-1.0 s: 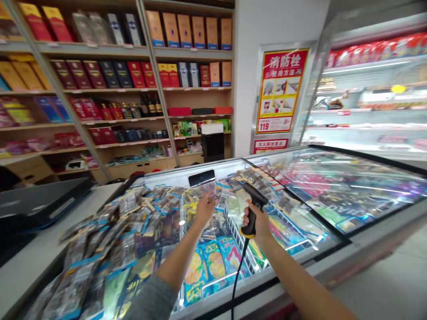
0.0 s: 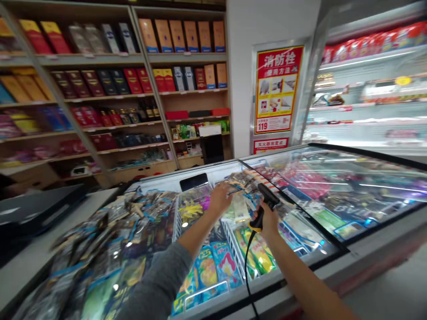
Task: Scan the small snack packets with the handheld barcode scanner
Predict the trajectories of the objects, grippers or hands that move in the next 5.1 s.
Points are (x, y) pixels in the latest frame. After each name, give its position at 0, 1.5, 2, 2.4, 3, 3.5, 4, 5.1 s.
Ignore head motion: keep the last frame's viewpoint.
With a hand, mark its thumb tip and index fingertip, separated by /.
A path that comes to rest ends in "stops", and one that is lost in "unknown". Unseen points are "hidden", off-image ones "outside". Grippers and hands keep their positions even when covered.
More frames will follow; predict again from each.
black and yellow barcode scanner: (264, 204) (182, 227) (187, 233) (189, 228) (262, 200) (266, 198) (230, 197) (174, 219)
small clear snack packet: hidden (161, 210) (165, 212) (164, 211) (228, 181) (248, 178) hidden hidden
left hand: (231, 193)/(234, 190) (163, 217)/(164, 216) (164, 219)/(164, 220) (163, 218)/(163, 217) (227, 188)/(229, 184) (250, 185)/(249, 177) (183, 186)/(184, 179) (147, 203)/(147, 204)
right hand: (257, 199)/(261, 203) (170, 231)/(178, 231) (180, 239)/(185, 241) (181, 232)/(187, 233) (258, 197)/(257, 198) (263, 192)/(262, 197) (224, 196)/(228, 199) (166, 219)/(173, 221)

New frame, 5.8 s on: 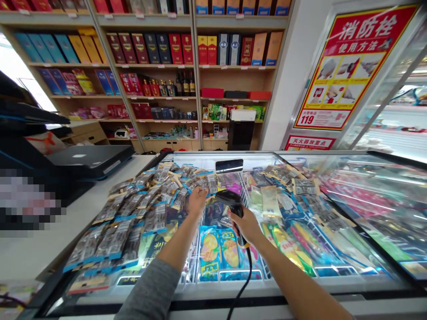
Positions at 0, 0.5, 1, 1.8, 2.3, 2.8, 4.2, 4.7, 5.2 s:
black and yellow barcode scanner: (234, 208) (232, 208) (275, 190) (309, 185) (273, 187) (161, 208) (238, 206) (235, 208) (241, 202)
small clear snack packet: (209, 185) (208, 185) (229, 179) (295, 170) hidden hidden hidden hidden hidden
small clear snack packet: hidden hidden hidden hidden hidden (113, 201) hidden (209, 184) (208, 184)
left hand: (209, 189)/(206, 192) (209, 188)/(205, 192) (231, 182)/(230, 177) (292, 167)/(292, 165) (198, 169)/(200, 166) (133, 204)/(124, 206) unknown
right hand: (227, 211)/(230, 214) (225, 212)/(229, 215) (269, 188)/(268, 191) (309, 180)/(303, 183) (266, 186)/(266, 187) (151, 210)/(160, 210) (229, 208)/(233, 209) (226, 213)/(232, 216) (236, 203)/(238, 204)

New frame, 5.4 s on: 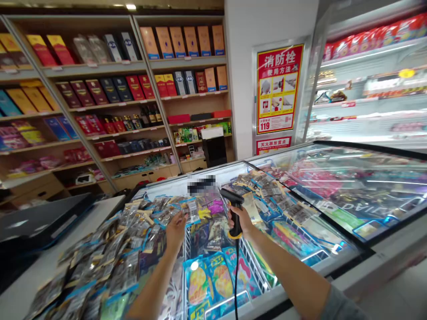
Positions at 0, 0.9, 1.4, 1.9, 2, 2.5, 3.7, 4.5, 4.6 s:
black and yellow barcode scanner: (234, 207) (252, 192) (235, 211) (133, 283) (134, 279) (135, 277) (209, 228) (211, 226) (220, 217)
small clear snack packet: (191, 211) (237, 186) hidden hidden hidden hidden hidden hidden hidden
heap of blue-edged snack packets: (113, 253) (113, 253) (112, 258) (113, 270) (116, 259) (125, 245) (121, 251) stops
left hand: (188, 215)/(186, 212) (233, 187)/(234, 182) (105, 274)/(112, 253) outside/(88, 287) (120, 311)/(98, 273) (119, 272)/(110, 272) (183, 216)/(180, 217) stops
right hand: (228, 206)/(229, 208) (247, 191)/(247, 193) (228, 214)/(230, 213) (117, 297)/(130, 287) (117, 293)/(131, 283) (118, 289)/(133, 284) (203, 237)/(208, 238) (204, 233)/(208, 234) (215, 220)/(217, 221)

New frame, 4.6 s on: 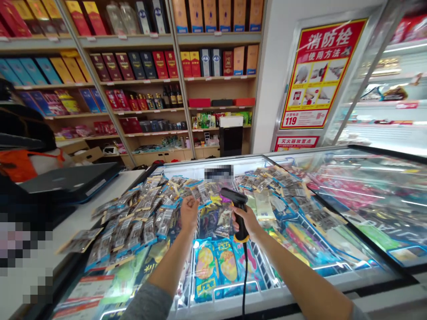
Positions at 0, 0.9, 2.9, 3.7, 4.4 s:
black and yellow barcode scanner: (238, 206) (268, 192) (221, 211) (224, 214) (274, 188)
small clear snack packet: (200, 195) (252, 179) hidden hidden hidden
small clear snack packet: hidden hidden (195, 199) (196, 198) (261, 171)
left hand: (200, 198)/(195, 199) (250, 184)/(254, 178) (196, 199)/(193, 197) (196, 204)/(193, 195) (256, 177)/(257, 172)
right hand: (233, 207)/(233, 209) (264, 189)/(262, 192) (212, 214)/(217, 216) (218, 216)/(223, 219) (269, 185)/(269, 189)

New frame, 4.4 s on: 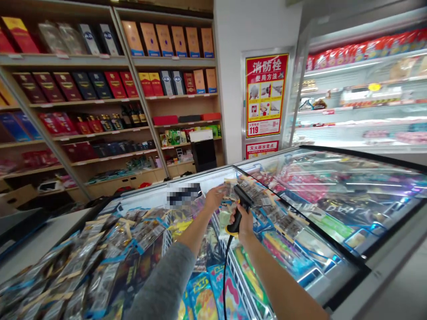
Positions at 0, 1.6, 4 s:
black and yellow barcode scanner: (241, 204) outside (190, 249)
small clear snack packet: hidden outside (158, 232)
left hand: (225, 194)/(226, 187) outside (156, 236)/(157, 234)
right hand: (235, 203)/(237, 205) outside (181, 261)/(189, 259)

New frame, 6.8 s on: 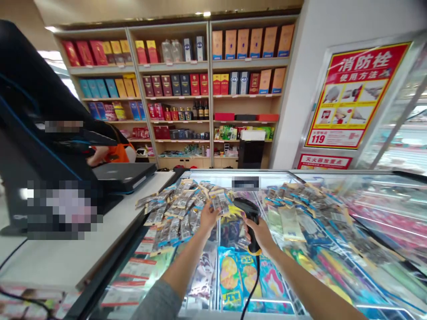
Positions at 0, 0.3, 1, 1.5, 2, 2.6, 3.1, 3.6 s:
black and yellow barcode scanner: (250, 218) (258, 222) (259, 222) (309, 202) (322, 202) (261, 210) (188, 236) (220, 226)
small clear snack packet: (220, 203) (228, 200) (229, 200) (267, 186) (309, 188) hidden hidden hidden
left hand: (223, 208)/(219, 202) (230, 203)/(225, 198) (228, 203)/(224, 197) (267, 189)/(259, 183) (303, 189)/(307, 188) (182, 205)/(184, 204) (175, 236)/(161, 235) unknown
right hand: (243, 218)/(245, 220) (252, 227)/(255, 231) (253, 228)/(256, 231) (304, 198)/(304, 202) (320, 195)/(317, 203) (254, 208)/(257, 211) (180, 238)/(187, 241) (212, 226)/(218, 230)

